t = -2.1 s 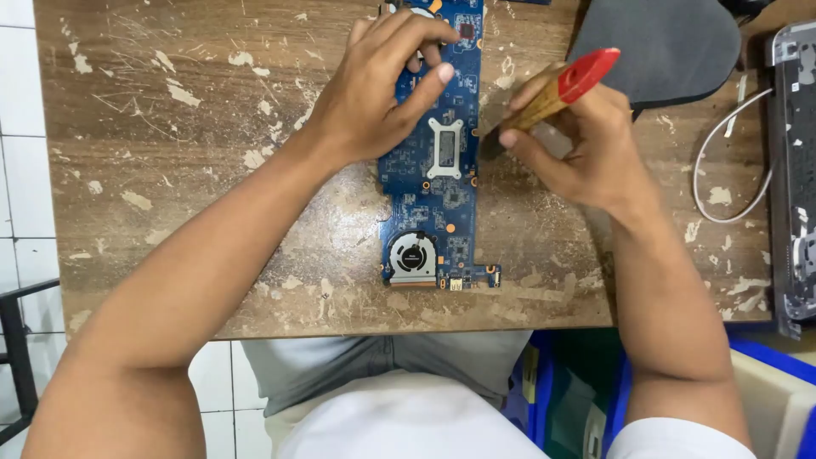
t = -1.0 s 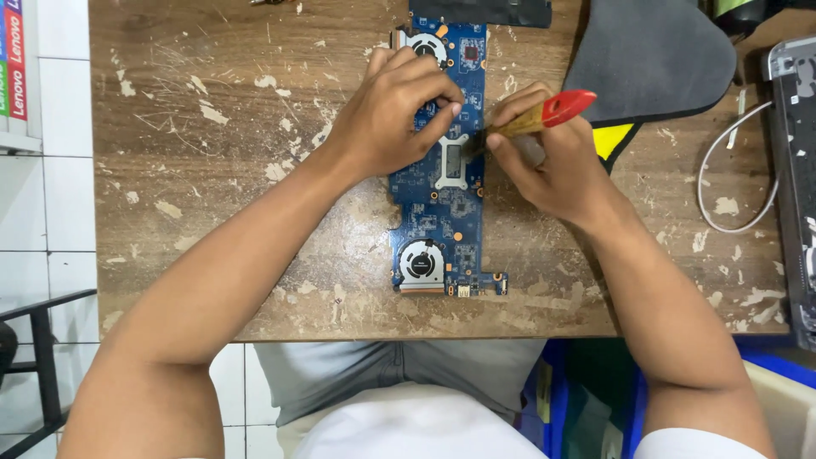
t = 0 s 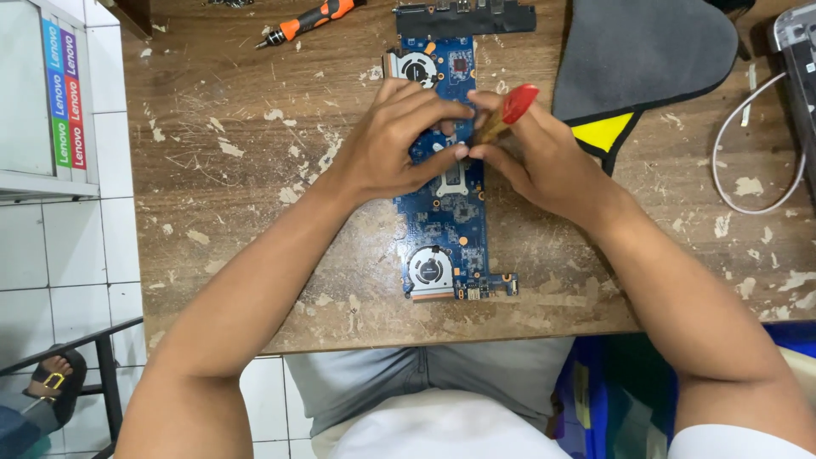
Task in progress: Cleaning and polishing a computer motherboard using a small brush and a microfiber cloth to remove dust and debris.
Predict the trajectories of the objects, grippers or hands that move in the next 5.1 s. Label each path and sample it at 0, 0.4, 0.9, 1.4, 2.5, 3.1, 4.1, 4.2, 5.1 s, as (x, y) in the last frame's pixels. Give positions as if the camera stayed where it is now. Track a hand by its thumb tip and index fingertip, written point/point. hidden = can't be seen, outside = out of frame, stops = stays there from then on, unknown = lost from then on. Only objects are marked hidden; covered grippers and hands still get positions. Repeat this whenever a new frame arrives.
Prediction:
small wooden brush with red handle tip: (502, 117) (449, 116) (446, 122) (432, 112) (424, 69) (429, 72) stops
gray and yellow microfiber cloth: (644, 64) (644, 64) (661, 90) (602, 109) (567, 134) (559, 139) (558, 159) (557, 159) (564, 153)
left hand: (470, 154)/(470, 122) (468, 147)/(465, 133) (467, 155)/(466, 142) (464, 145)/(462, 136) (451, 108)/(437, 112) stops
right hand: (475, 156)/(472, 98) (495, 115)/(499, 70) (572, 46)/(598, 23) (509, 124)/(496, 99) (482, 200)/(475, 195) (485, 231)/(479, 227) (483, 242)/(485, 248) (477, 239)/(481, 244) (485, 238)/(477, 237)

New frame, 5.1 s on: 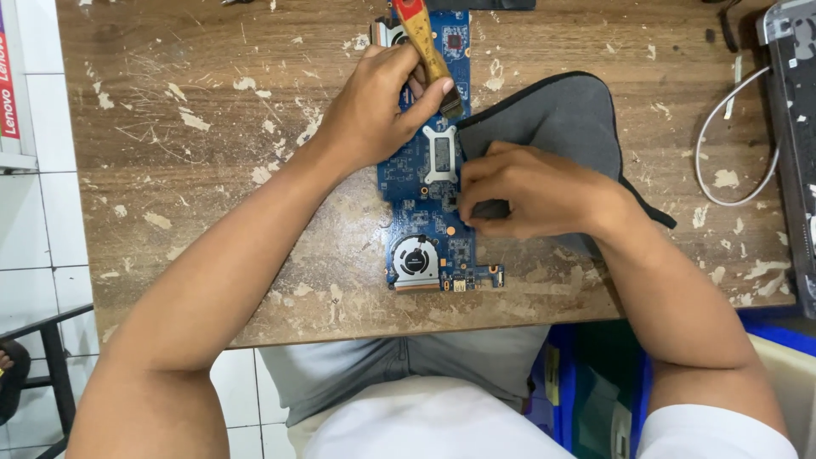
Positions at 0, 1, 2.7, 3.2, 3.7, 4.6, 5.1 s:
small wooden brush with red handle tip: (426, 50) (442, 93) (445, 91) (446, 87) (458, 79) (496, 125) (484, 159)
gray and yellow microfiber cloth: (557, 140) (602, 124) (583, 129) stops
left hand: (448, 86)/(433, 87) (464, 136)/(457, 126) (459, 129)/(429, 134) (461, 124)/(432, 130) (464, 126)/(437, 125) (402, 81)/(431, 64) (389, 44)/(385, 38)
right hand: (475, 226)/(466, 225) (498, 112)/(508, 101) unknown

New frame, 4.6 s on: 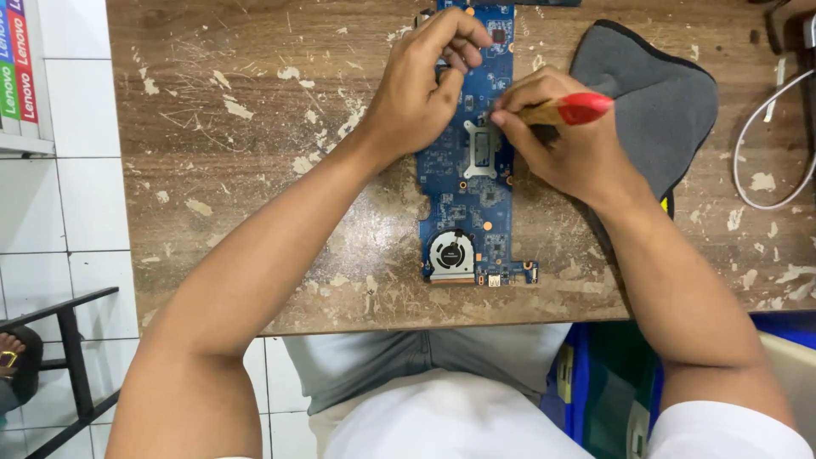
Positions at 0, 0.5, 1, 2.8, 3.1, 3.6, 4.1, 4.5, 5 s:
small wooden brush with red handle tip: (548, 113) (534, 148) (536, 171) (501, 204) (496, 189) (513, 148) (486, 106) (486, 72) (492, 88)
left hand: (452, 67)/(485, 50) (437, 30)/(435, 22) (427, 25)/outside unknown
right hand: (491, 118)/(506, 111) (489, 184)/(488, 174) (491, 206)/(491, 198) (464, 235)/(476, 227) (454, 220)/(452, 214) (451, 174)/(454, 161) (434, 137)/(436, 111) (446, 101)/(453, 93) (450, 113)/(468, 114)

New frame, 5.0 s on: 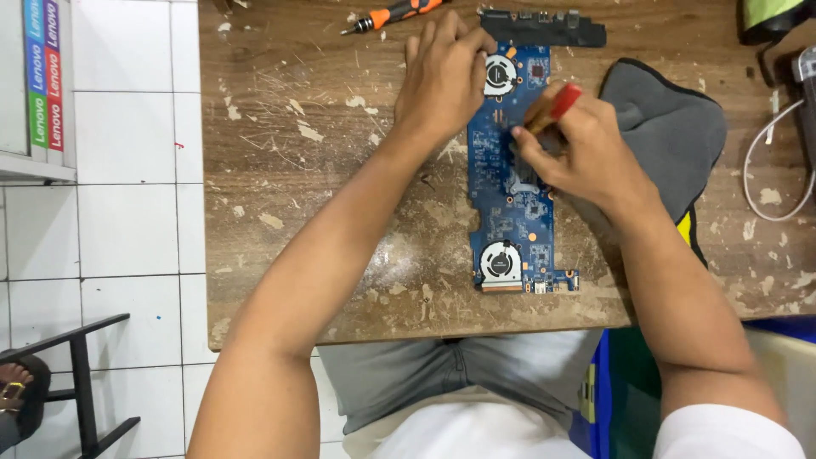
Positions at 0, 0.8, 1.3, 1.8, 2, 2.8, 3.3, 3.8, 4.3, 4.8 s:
small wooden brush with red handle tip: (546, 115) (548, 147) (544, 164) (584, 116) (580, 114) (580, 117) (612, 114) (588, 133) (636, 118) (605, 59)
left hand: (482, 59)/(490, 49) (494, 69)/(492, 50) (497, 69)/(496, 52) (487, 66)/(496, 55) (496, 75)/(499, 63) (501, 73)/(499, 62) (502, 74)/(500, 63) (503, 79)/(504, 64) stops
right hand: (506, 136)/(522, 137) (500, 167)/(507, 156) (511, 171)/(516, 169) (536, 137)/(539, 118) (536, 131)/(539, 112) (537, 137)/(538, 124) (567, 143)/(564, 134) (569, 154)/(553, 151) (591, 147)/(582, 138) (570, 83)/(565, 77)

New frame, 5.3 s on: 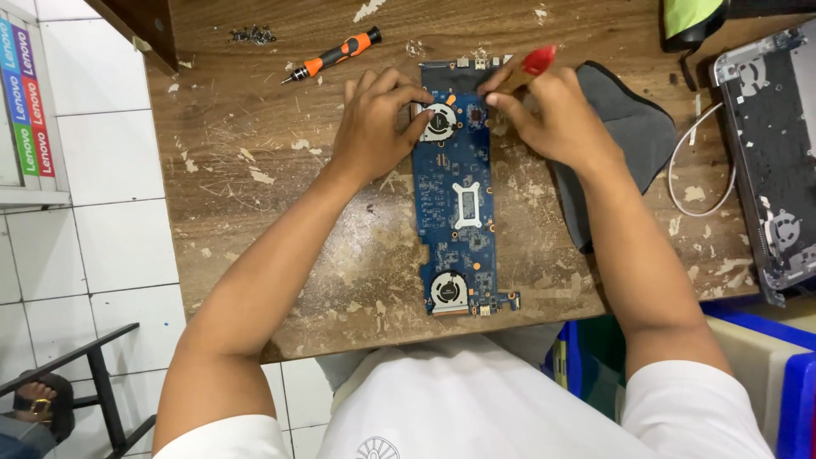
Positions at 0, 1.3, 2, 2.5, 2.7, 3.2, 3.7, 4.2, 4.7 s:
small wooden brush with red handle tip: (518, 78) (540, 49) (452, 43) (582, 45) (547, 48) (577, 30) (585, 37) (576, 44) (569, 40)
left hand: (433, 117)/(432, 103) (433, 119)/(421, 66) (434, 120)/(412, 62) (432, 119)/(416, 71) (432, 119)/(416, 69) (432, 119)/(415, 68) (432, 117)/(423, 76) (433, 114)/(428, 95) (432, 114)/(430, 98)
right hand: (489, 103)/(489, 95) (514, 80)/(508, 72) (429, 64)/(429, 62) (547, 59)/(547, 58) (514, 69)/(510, 62) (548, 45)/(549, 40) (547, 39)/(548, 41) (534, 50)/(538, 46) (519, 65)/(530, 56)

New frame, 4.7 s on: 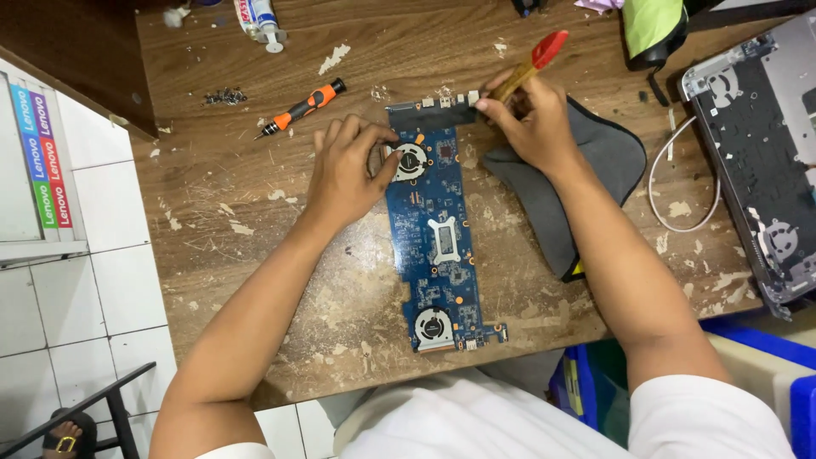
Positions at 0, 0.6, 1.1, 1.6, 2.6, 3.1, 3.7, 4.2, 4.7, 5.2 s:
small wooden brush with red handle tip: (524, 74) (515, 87) (493, 122) (495, 122) (394, 117) (355, 100) (366, 104) (365, 93) (371, 94) (372, 93)
gray and yellow microfiber cloth: (576, 173) (576, 173) (576, 173) (576, 173) (545, 194) (521, 190) (524, 180) stops
left hand: (399, 155)/(395, 140) (397, 157)/(393, 144) (396, 158)/(393, 144) (400, 158)/(395, 141) (411, 169)/(395, 156) (394, 144)/(377, 142) (401, 152)/(375, 147) (398, 149)/(374, 138) stops
right hand: (479, 102)/(488, 92) (470, 104)/(489, 97) (445, 144)/(450, 130) (457, 132)/(457, 117) (478, 218)/(468, 191) (447, 148)/(442, 141) stops

